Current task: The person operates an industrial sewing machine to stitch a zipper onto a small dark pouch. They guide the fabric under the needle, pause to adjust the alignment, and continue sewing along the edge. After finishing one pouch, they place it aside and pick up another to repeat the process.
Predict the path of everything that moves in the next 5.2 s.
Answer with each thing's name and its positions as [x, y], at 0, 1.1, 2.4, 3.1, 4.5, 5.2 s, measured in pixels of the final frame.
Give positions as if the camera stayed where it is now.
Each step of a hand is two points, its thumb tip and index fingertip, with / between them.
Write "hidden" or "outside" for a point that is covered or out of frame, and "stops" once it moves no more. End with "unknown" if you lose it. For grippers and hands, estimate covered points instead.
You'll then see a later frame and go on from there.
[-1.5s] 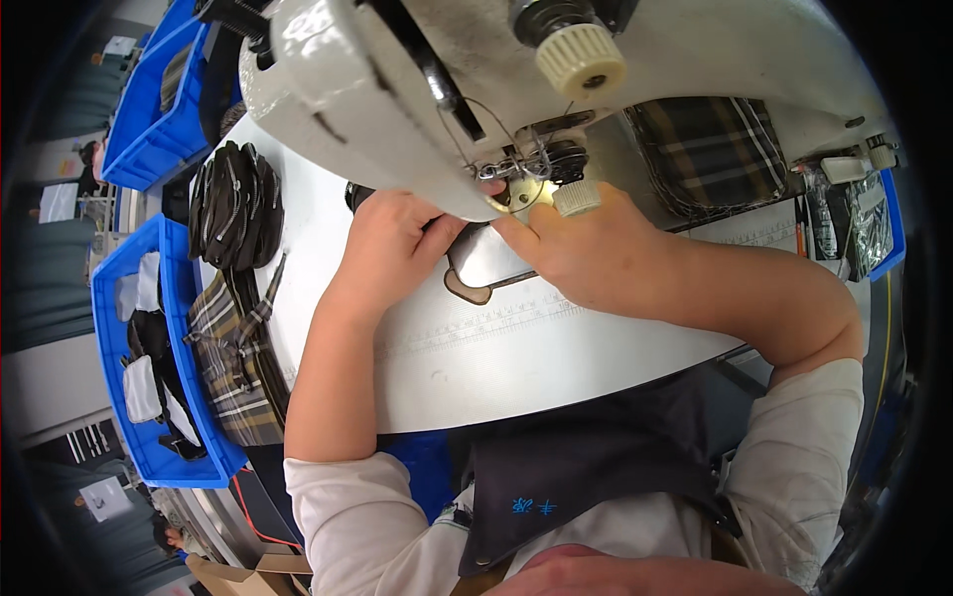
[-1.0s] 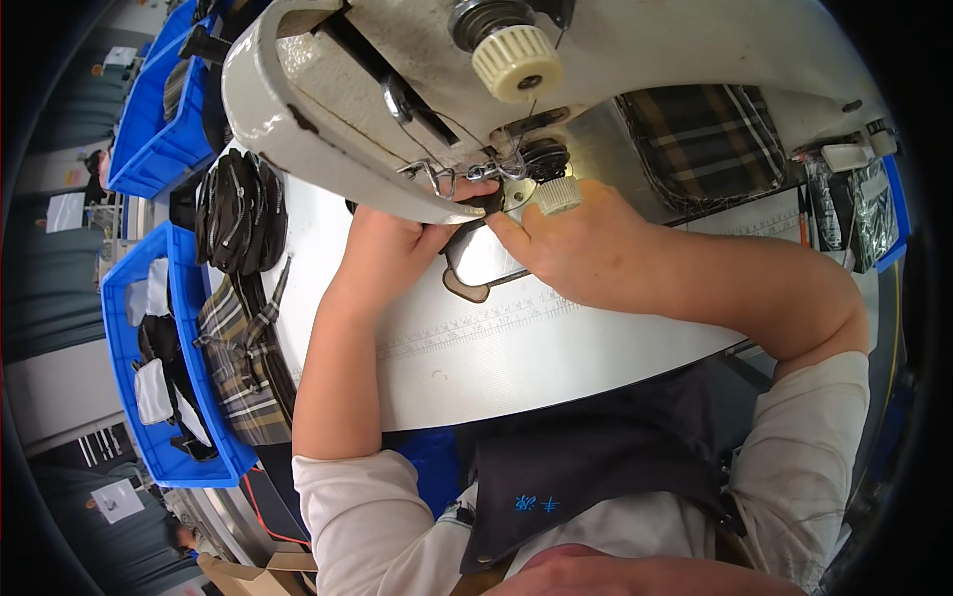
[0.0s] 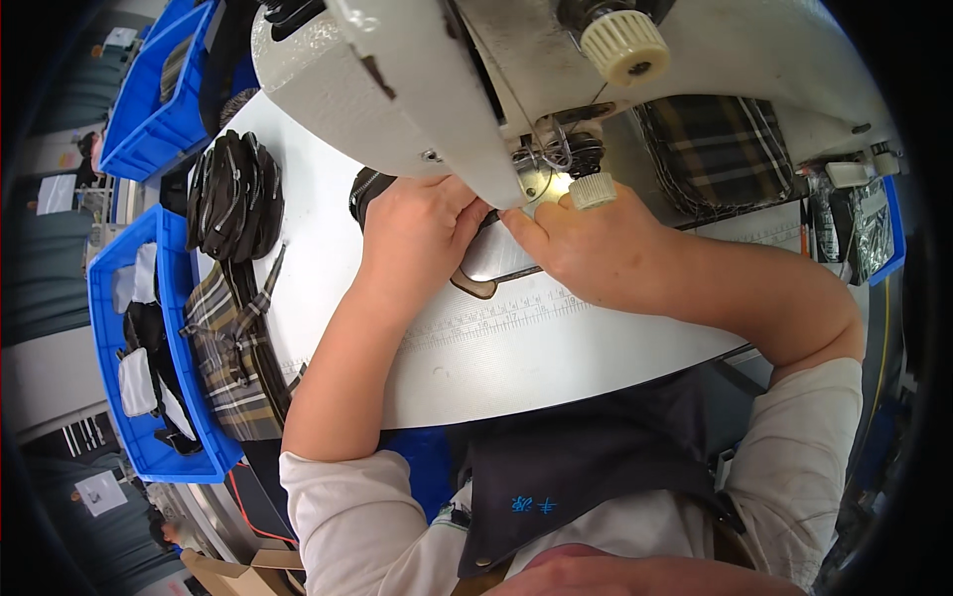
small dark zippered pouch: [424, 201] [423, 204] [435, 202] [434, 233] [456, 253] [470, 254]
left hand: [487, 198]/[485, 179] [476, 190]/[482, 175] [494, 227]/[475, 170] [476, 265]/[489, 208] [496, 221]/[497, 195] [503, 214]/[500, 183]
right hand: [539, 236]/[522, 211] [546, 235]/[501, 205] [547, 227]/[518, 207] [548, 245]/[519, 228] [555, 263]/[548, 248] [566, 240]/[567, 233]

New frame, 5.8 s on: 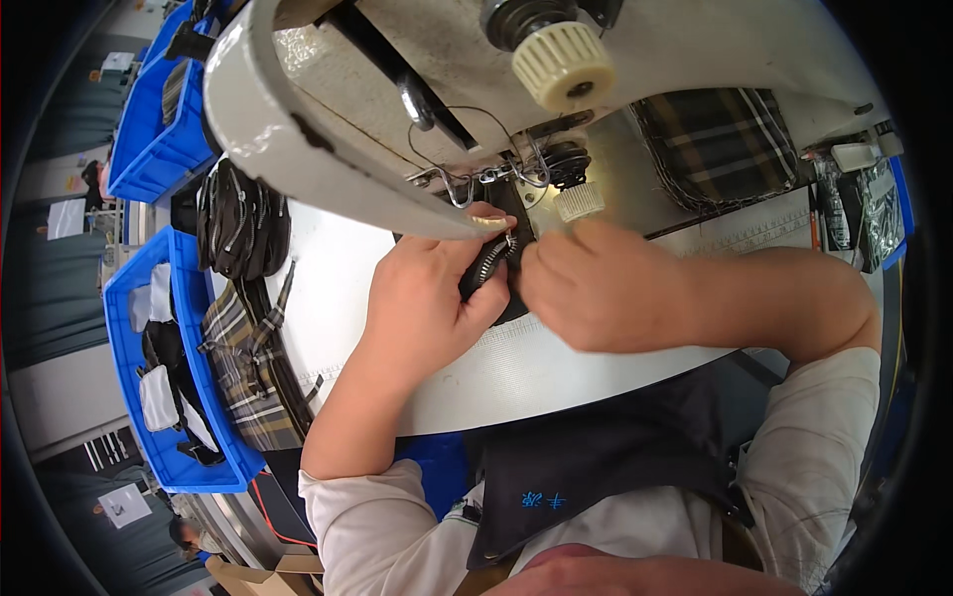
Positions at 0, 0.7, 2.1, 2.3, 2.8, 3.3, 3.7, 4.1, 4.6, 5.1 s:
small dark zippered pouch: [479, 253] [476, 250] [472, 238] [472, 229] [471, 226] [462, 229] [449, 216] [452, 220] [446, 217] [425, 207]
left hand: [485, 273]/[500, 225] [491, 295]/[514, 238] [479, 283]/[487, 262] [477, 250]/[480, 231] [489, 248]/[507, 217] [501, 264]/[512, 236] [499, 235]/[505, 208] [487, 242]/[501, 220] [487, 244]/[505, 217] [493, 223]/[500, 196]
right hand: [562, 294]/[550, 268] [572, 325]/[543, 282] [550, 296]/[537, 255] [549, 295]/[539, 256] [554, 292]/[545, 263] [561, 297]/[552, 273] [550, 283]/[538, 257] [548, 289]/[522, 259] [543, 295]/[524, 260] [536, 293]/[528, 248]

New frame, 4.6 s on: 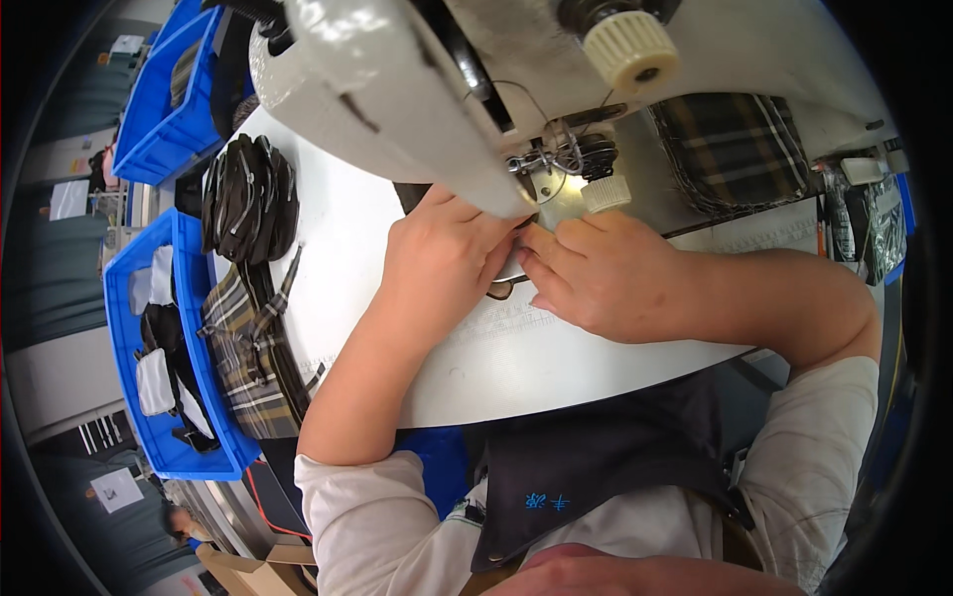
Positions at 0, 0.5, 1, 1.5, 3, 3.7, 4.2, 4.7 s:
small dark zippered pouch: [459, 207] [438, 196] [443, 193] [441, 192] [442, 192] [463, 207] stops
left hand: [499, 237]/[519, 210] [506, 216]/[515, 189] [494, 215]/[511, 192] [496, 215]/[514, 194] [497, 242]/[518, 189] [469, 201]/[485, 174] [465, 207]/[467, 154] [413, 178]/[437, 139]
right hand: [553, 291]/[535, 255] [546, 288]/[540, 242] [544, 298]/[532, 240] [545, 290]/[530, 236] [558, 301]/[519, 255] [556, 300]/[521, 259] [549, 295]/[506, 239] [556, 272]/[512, 243]

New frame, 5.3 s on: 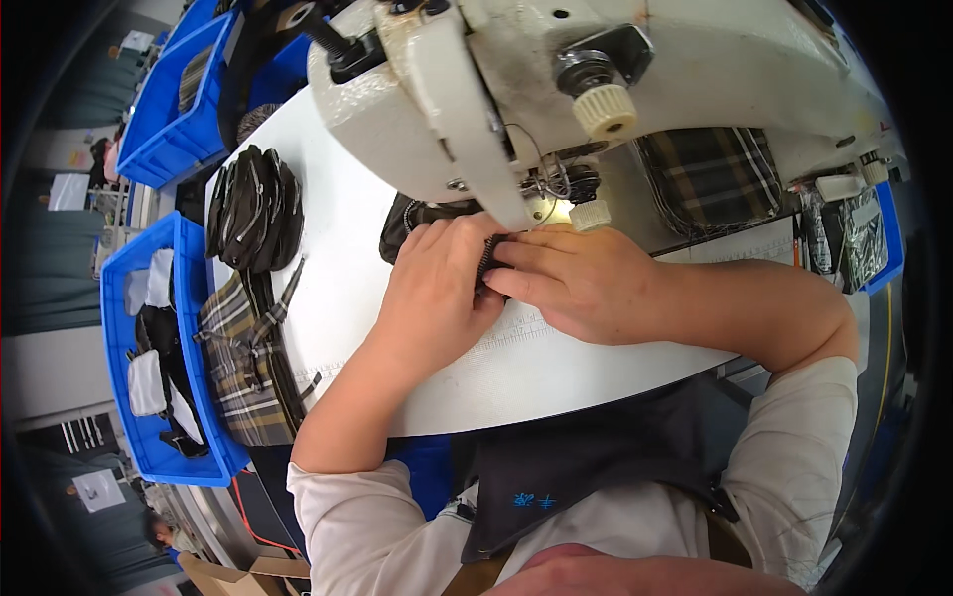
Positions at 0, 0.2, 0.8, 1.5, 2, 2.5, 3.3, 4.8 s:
left hand: [485, 278]/[497, 221] [475, 258]/[485, 210] [486, 223]/[491, 204] [495, 230]/[500, 216] [498, 231]/[509, 211] [495, 237]/[512, 213] [490, 247]/[507, 223] [499, 266]/[516, 237]
right hand: [539, 300]/[503, 277] [539, 305]/[512, 283] [524, 317]/[510, 292] [522, 333]/[494, 295] [527, 332]/[495, 298] [532, 333]/[503, 293] [539, 298]/[510, 272] [555, 313]/[547, 293]

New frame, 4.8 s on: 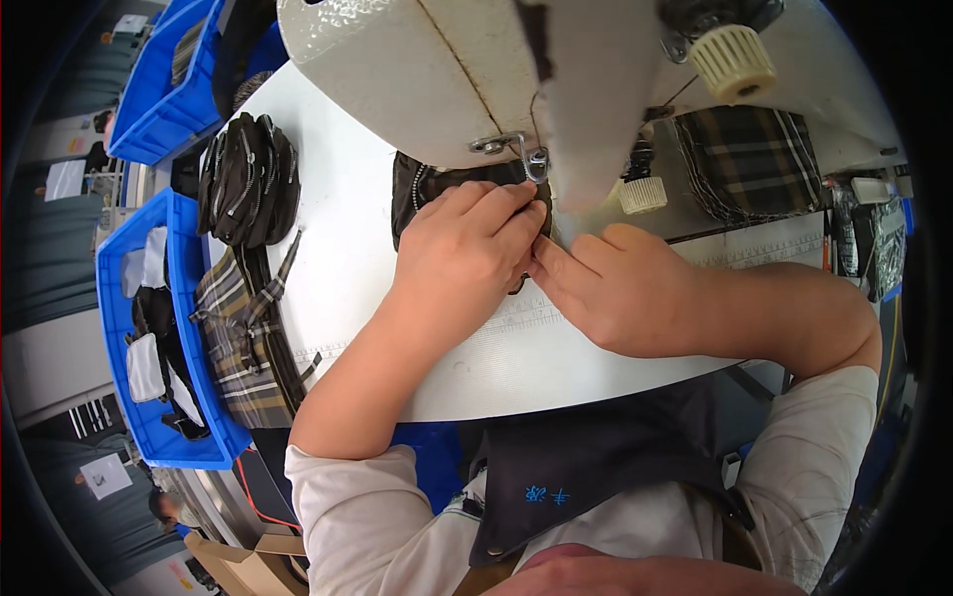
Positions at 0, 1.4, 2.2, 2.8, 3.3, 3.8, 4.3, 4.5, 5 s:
small dark zippered pouch: [471, 209] [464, 205] stops
left hand: [518, 239]/[538, 208] [530, 214]/[542, 185] [524, 225]/[543, 201] [524, 203]/[535, 182] [488, 213]/[493, 185] [486, 213]/[490, 184] [509, 205]/[516, 187] [506, 216]/[517, 195] [513, 221]/[528, 199]
right hand: [577, 293]/[570, 272] [578, 278]/[566, 250] [572, 285]/[554, 257] [571, 263]/[551, 238] [570, 263]/[537, 224] [557, 280]/[532, 257] [564, 272]/[548, 241] [567, 272]/[549, 240] [573, 276]/[540, 246]

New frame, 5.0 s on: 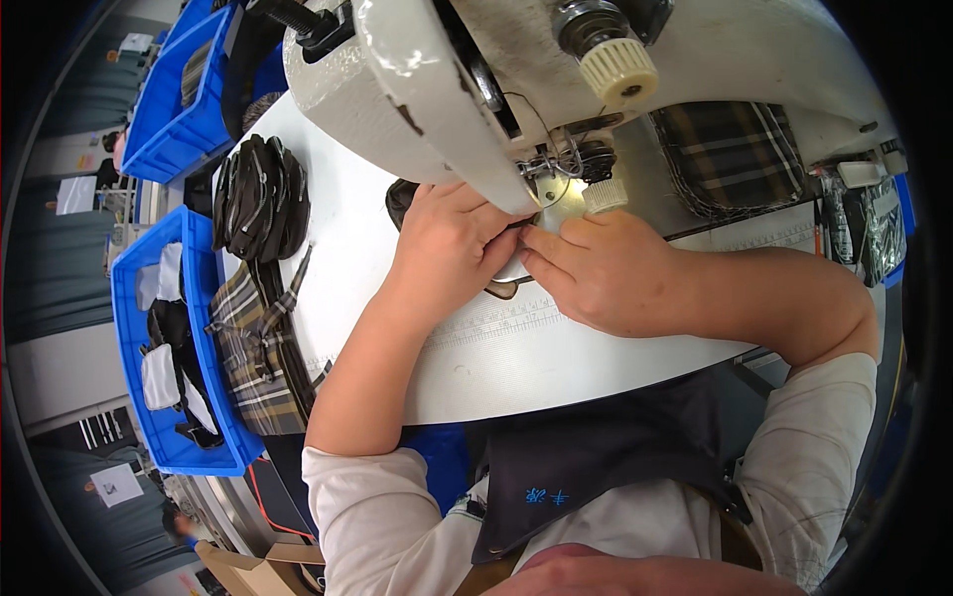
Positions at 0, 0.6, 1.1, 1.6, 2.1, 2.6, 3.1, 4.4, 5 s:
small dark zippered pouch: [459, 212] [459, 214] [457, 217] [453, 215] [454, 214] [460, 229] [462, 238] [474, 241] [473, 235]
left hand: [508, 231]/[521, 210] [510, 234]/[530, 210] [516, 217]/[526, 190] [504, 212]/[519, 188] [509, 218]/[521, 194] [523, 225]/[527, 202] [519, 226]/[520, 201] [521, 225]/[527, 206] [518, 242]/[520, 194]
right hand: [567, 281]/[534, 253] [566, 286]/[551, 260] [567, 266]/[552, 242] [563, 279]/[541, 244] [566, 276]/[553, 247] [573, 272]/[560, 242] [575, 255]/[560, 231] [575, 263]/[573, 249] [577, 254]/[574, 244]

